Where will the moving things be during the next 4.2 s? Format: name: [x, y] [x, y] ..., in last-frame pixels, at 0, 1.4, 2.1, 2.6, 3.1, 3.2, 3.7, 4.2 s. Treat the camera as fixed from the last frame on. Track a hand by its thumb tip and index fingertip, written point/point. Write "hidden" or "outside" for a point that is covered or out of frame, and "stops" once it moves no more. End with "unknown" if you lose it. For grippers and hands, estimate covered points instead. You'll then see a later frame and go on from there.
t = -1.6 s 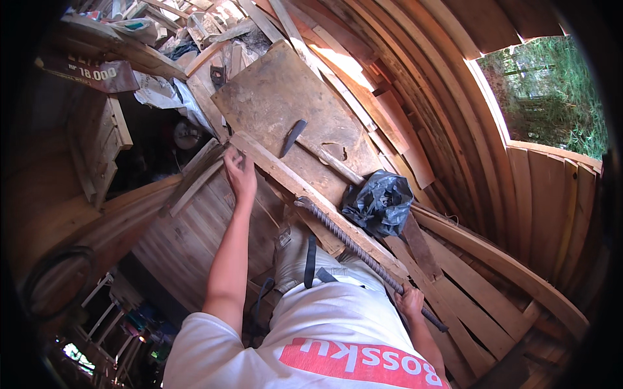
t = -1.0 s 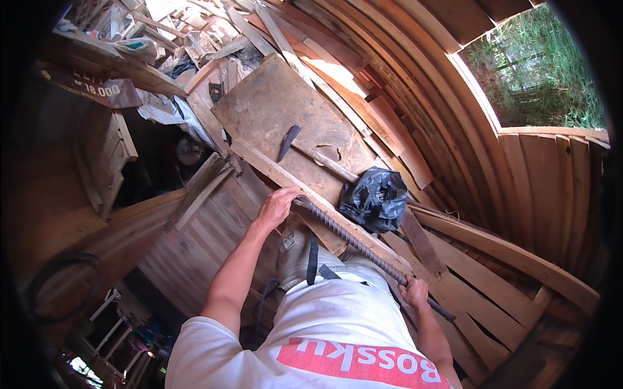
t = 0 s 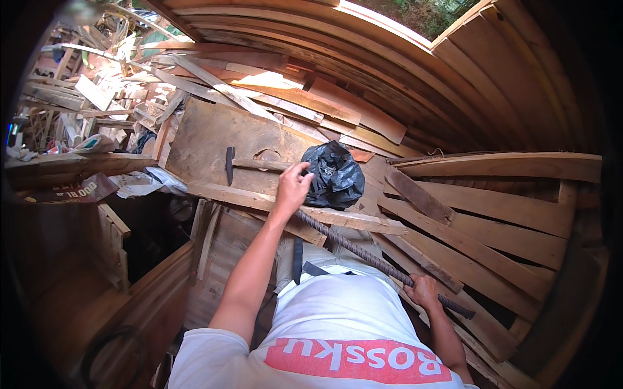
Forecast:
ribbed steel rebar crowbar: [380, 265] [378, 255] [354, 257] [355, 254] [357, 258] [355, 260] [359, 258] [368, 255]
long pale wooden beam: [297, 209] [297, 197] [284, 201] [276, 207] [271, 209] stops
left hand: [311, 175]/[306, 165] [230, 184]/[208, 193] [216, 175]/[199, 186] [215, 180]/[195, 189] [215, 182]/[196, 192] [213, 184]/[195, 194] [212, 182]/[194, 192] [211, 178]/[192, 191]
right hand: [407, 287]/[413, 285] [421, 307]/[438, 301] [398, 313]/[415, 302] [407, 306]/[425, 300] [414, 302]/[428, 295] [412, 302]/[426, 294] [411, 298]/[419, 291] [406, 278]/[412, 277]

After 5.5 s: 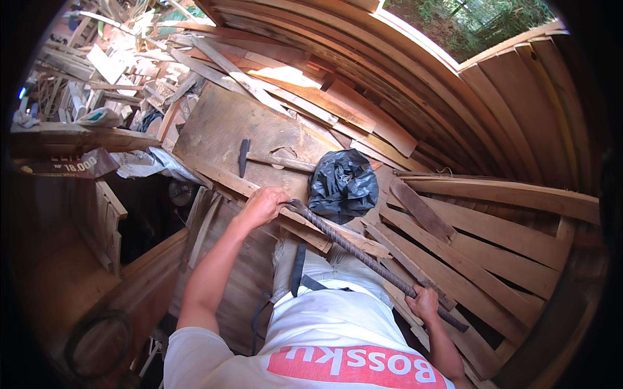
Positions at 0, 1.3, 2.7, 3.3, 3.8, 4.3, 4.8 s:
ribbed steel rebar crowbar: [373, 263] [393, 282] [381, 296] [356, 291] [361, 287] [353, 284] [348, 286]
long pale wooden beam: [282, 207] [281, 204] [275, 198] [269, 202] [261, 202] [259, 199] [255, 199]
left hand: [283, 202]/[287, 201] [232, 177]/[206, 178] [242, 174]/[214, 176] [227, 162]/[199, 167] [217, 161]/[191, 164] stops
right hand: [409, 298]/[415, 297] [421, 321]/[431, 321] [410, 351]/[425, 350] [387, 353]/[403, 340] [399, 353]/[413, 343] [396, 340]/[408, 333] [391, 342]/[402, 336]

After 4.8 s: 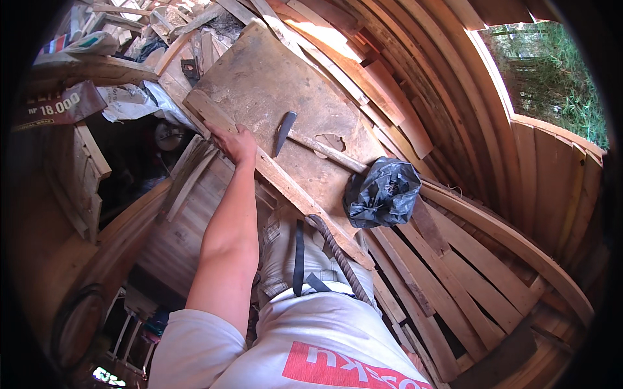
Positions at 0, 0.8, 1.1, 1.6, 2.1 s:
ribbed steel rebar crowbar: [355, 286] [353, 288] [353, 286] [366, 286] [367, 280]
right hand: [389, 345]/[397, 341] [384, 342]/[393, 340] [382, 337]/[391, 336] [389, 321]/[394, 322] [387, 313]/[392, 311]

